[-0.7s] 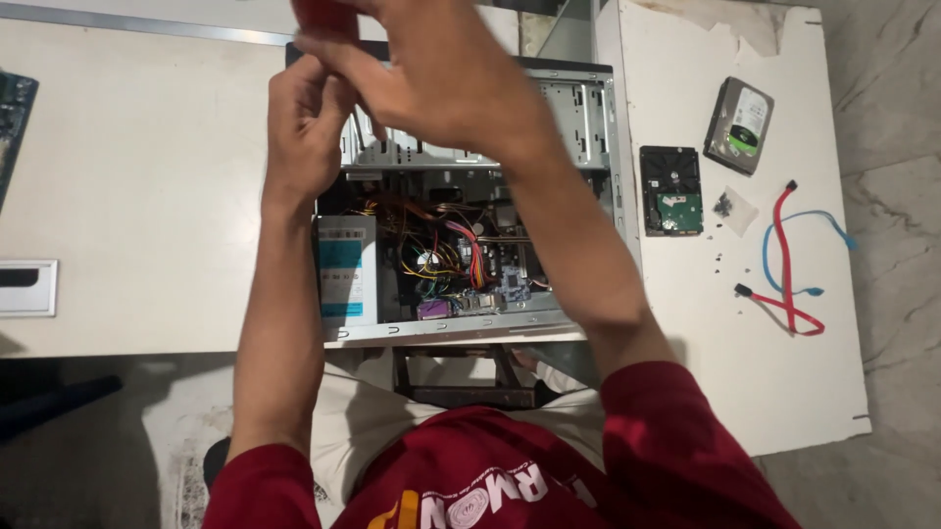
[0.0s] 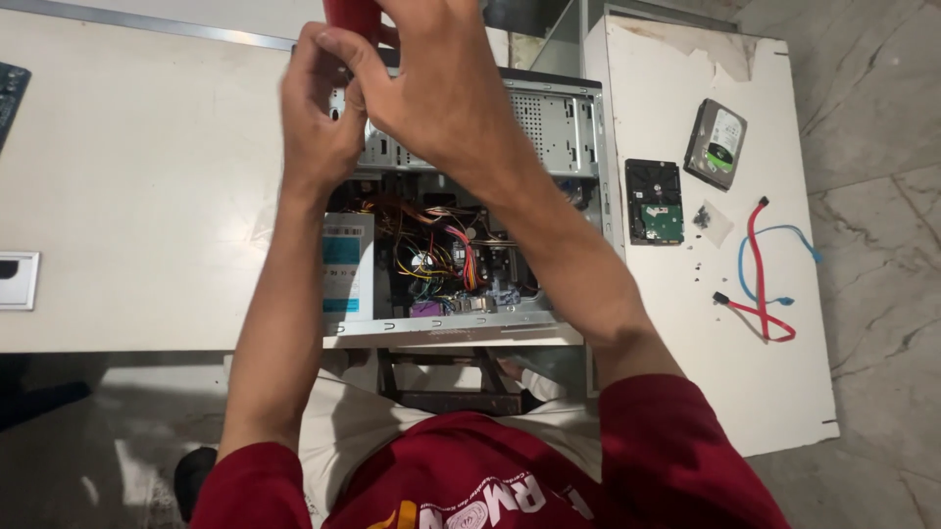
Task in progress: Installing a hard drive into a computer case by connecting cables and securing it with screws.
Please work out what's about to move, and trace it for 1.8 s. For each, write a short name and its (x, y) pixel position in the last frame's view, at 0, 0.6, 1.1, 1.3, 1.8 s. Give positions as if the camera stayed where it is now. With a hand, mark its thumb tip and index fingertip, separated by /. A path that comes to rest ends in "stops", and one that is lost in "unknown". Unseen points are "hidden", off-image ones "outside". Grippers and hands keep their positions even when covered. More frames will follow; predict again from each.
red-handled screwdriver: (353, 21) (366, 53) (769, 200) (648, 251) (478, 122)
left hand: (362, 61)/(372, 56) (352, 86)/(386, 65) (356, 82)/(370, 59) (333, 79)/(346, 48) (359, 77)/(364, 60)

